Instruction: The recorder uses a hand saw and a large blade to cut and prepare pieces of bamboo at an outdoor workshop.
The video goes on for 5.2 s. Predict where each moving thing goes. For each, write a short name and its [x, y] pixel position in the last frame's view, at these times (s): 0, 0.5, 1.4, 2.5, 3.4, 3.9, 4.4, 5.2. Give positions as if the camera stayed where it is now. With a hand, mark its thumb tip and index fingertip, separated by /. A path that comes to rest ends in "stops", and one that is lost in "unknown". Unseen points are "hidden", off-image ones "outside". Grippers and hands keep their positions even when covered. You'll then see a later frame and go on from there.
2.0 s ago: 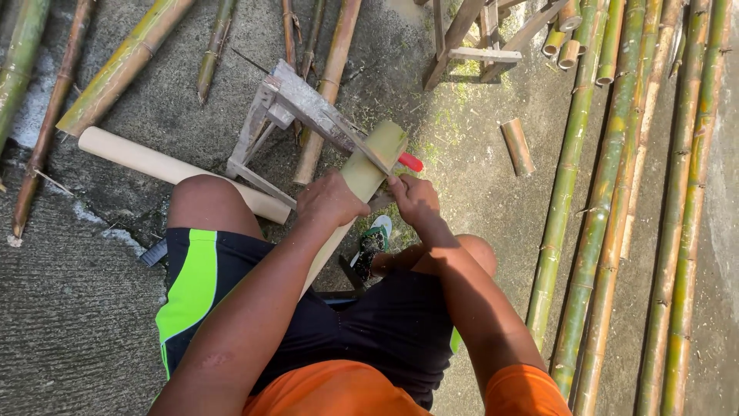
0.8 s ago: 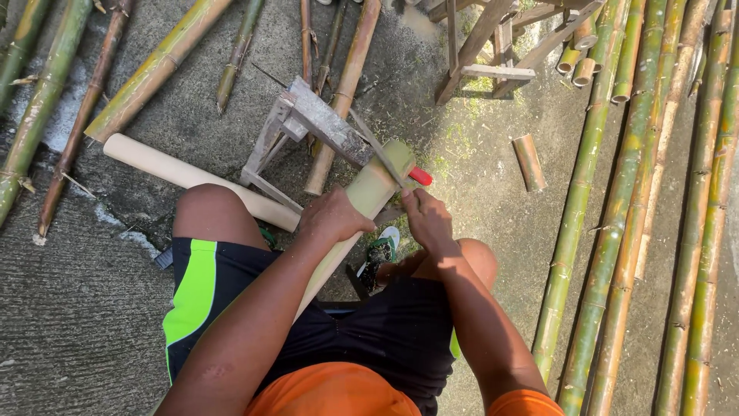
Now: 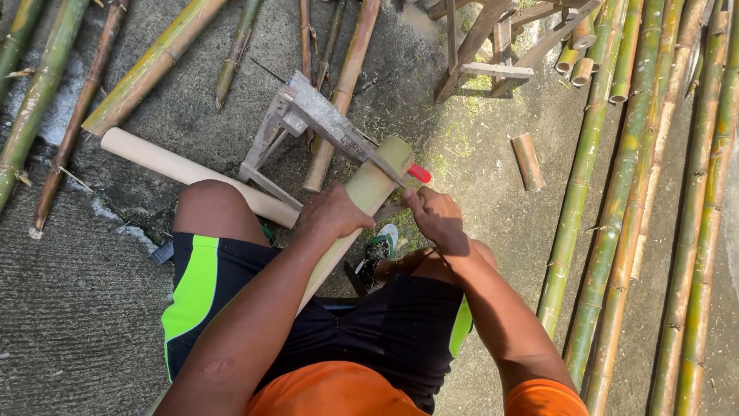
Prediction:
thick pale green scraped bamboo tube: [344, 229] [348, 226] [313, 240] [336, 240] [335, 241] [328, 245] stops
long steel knife: [379, 159] [388, 143] [431, 146] [377, 169] [408, 138] [374, 170] [373, 170] [393, 137]
left hand: [371, 230]/[338, 198] [371, 229]/[346, 203] [353, 198]/[340, 195] [368, 237]/[340, 208] [366, 239]/[339, 209] [365, 233]/[345, 214] [366, 226]/[346, 212] [367, 226]/[354, 213]
right hand: [406, 189]/[419, 210] [419, 177]/[422, 192] [433, 202]/[429, 209] [398, 197]/[407, 220] [428, 184]/[433, 217] [406, 200]/[411, 217] [404, 197]/[414, 213] [422, 173]/[424, 199]

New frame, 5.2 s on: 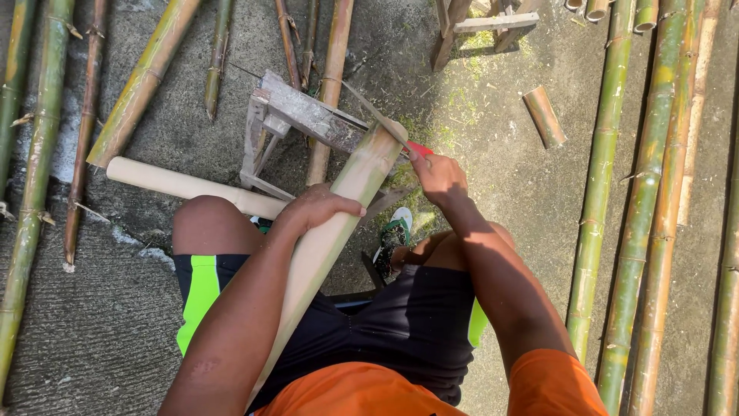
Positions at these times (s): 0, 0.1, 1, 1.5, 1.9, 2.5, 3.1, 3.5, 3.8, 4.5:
thick pale green scraped bamboo tube: [323, 240] [324, 241] [335, 240] [341, 235] [341, 239] [339, 238] [351, 235] [351, 232] [351, 233] [353, 223]
long steel knife: [376, 116] [368, 132] [385, 122] [371, 155] [397, 123] [396, 120] [379, 142] [381, 132] [402, 122] [390, 130]
left hand: [359, 214]/[348, 202] [360, 216]/[348, 202] [366, 233]/[332, 201] [371, 234]/[337, 202] [368, 234]/[336, 200] [366, 234]/[334, 202] [374, 235]/[339, 200] [378, 236]/[342, 202] [377, 238]/[341, 203] [376, 235]/[336, 195]
right hand: [411, 150]/[421, 175] [407, 156]/[421, 177] [424, 169]/[426, 187] [395, 189]/[412, 201] [430, 157]/[441, 192] [429, 158]/[440, 191] [410, 176]/[429, 202] [407, 177]/[421, 198] [432, 161]/[443, 194] [423, 170]/[434, 201]

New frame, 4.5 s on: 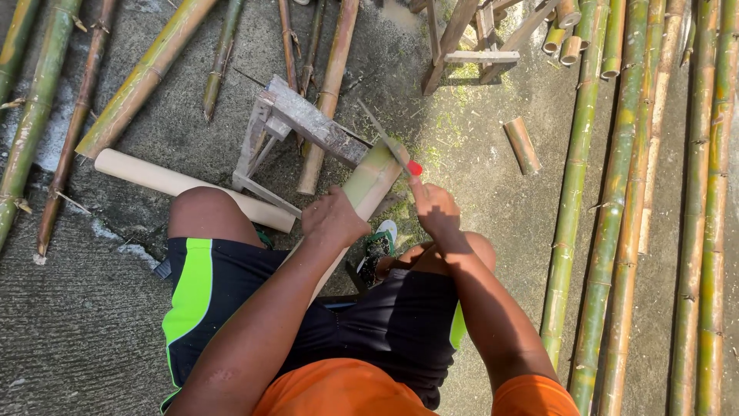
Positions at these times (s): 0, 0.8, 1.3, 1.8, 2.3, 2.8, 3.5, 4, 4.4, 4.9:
thick pale green scraped bamboo tube: [344, 222] [350, 217] [348, 212] [348, 217] [336, 221] [337, 222] [341, 217] [330, 230] [330, 234] [327, 235]
long steel knife: [385, 136] [386, 137] [381, 136] [434, 121] [368, 162] [371, 164] [394, 130] [354, 168] [395, 128] [387, 131]
right hand: [415, 176]/[422, 207] [408, 181]/[422, 207] [405, 187]/[421, 212] [445, 165]/[448, 197] [394, 208]/[414, 221] [400, 194]/[425, 218] [408, 176]/[419, 205] [402, 189]/[419, 212] [419, 165]/[432, 196] [414, 169]/[430, 200]

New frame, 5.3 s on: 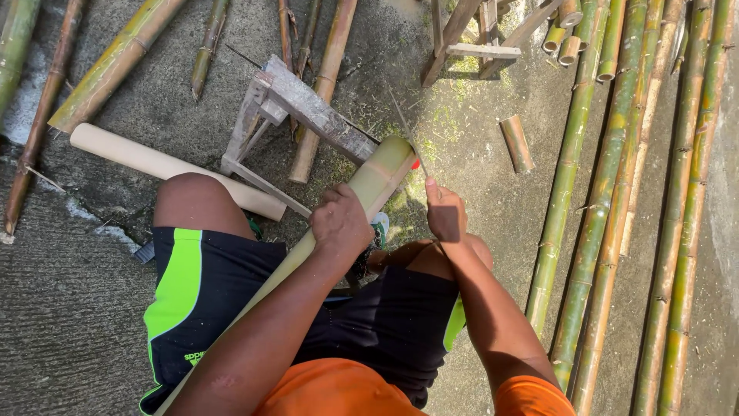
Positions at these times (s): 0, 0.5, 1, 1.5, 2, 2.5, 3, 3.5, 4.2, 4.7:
thick pale green scraped bamboo tube: [318, 240] [318, 239] [319, 238] [341, 215] [339, 219] [302, 241] [249, 262] [250, 266] [244, 253] [251, 234]
long steel knife: [408, 131] [368, 157] [424, 123] [348, 176] [436, 134] [421, 133] [394, 133] [356, 152] [381, 143] [403, 115]
left hand: [359, 228]/[330, 188] [359, 225]/[334, 193] [360, 226]/[332, 193] [364, 224]/[333, 193] [367, 233]/[331, 197] [347, 214]/[325, 201] [298, 267]/[265, 217] [277, 243]/[279, 232] [272, 233]/[275, 239] [252, 175]/[257, 198]
right hand: [430, 177]/[432, 211] [405, 188]/[419, 216] [432, 173]/[438, 204] [399, 198]/[418, 222] [438, 173]/[442, 209] [435, 184]/[431, 215] [410, 185]/[411, 207] [387, 188]/[388, 211] [398, 187]/[399, 201] [398, 168]/[399, 198]

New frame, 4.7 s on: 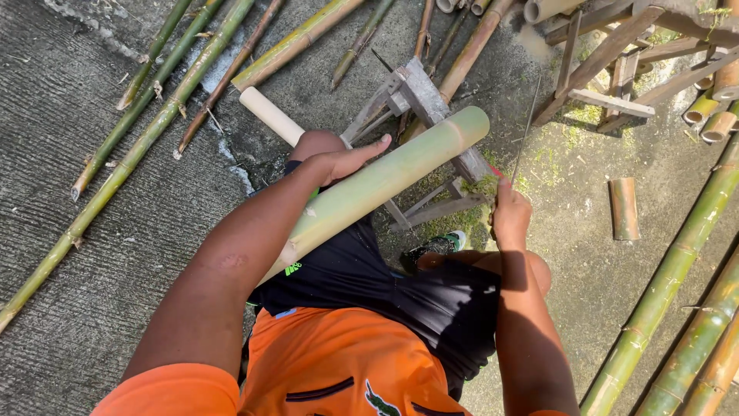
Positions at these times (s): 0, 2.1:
thick pale green scraped bamboo tube: [364, 192] [283, 36]
left hand: [386, 141]/[375, 167] [307, 57]/[280, 52]

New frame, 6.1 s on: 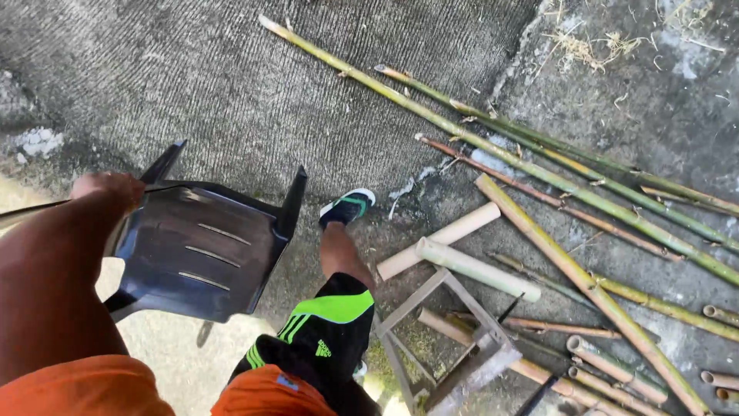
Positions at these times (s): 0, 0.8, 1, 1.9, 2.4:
long steel knife: hidden [472, 405] outside outside hidden
dark plastic chair: [199, 248] [232, 121] [239, 97] hidden hidden
black curved blade: hidden [451, 386] [402, 395] outside hidden

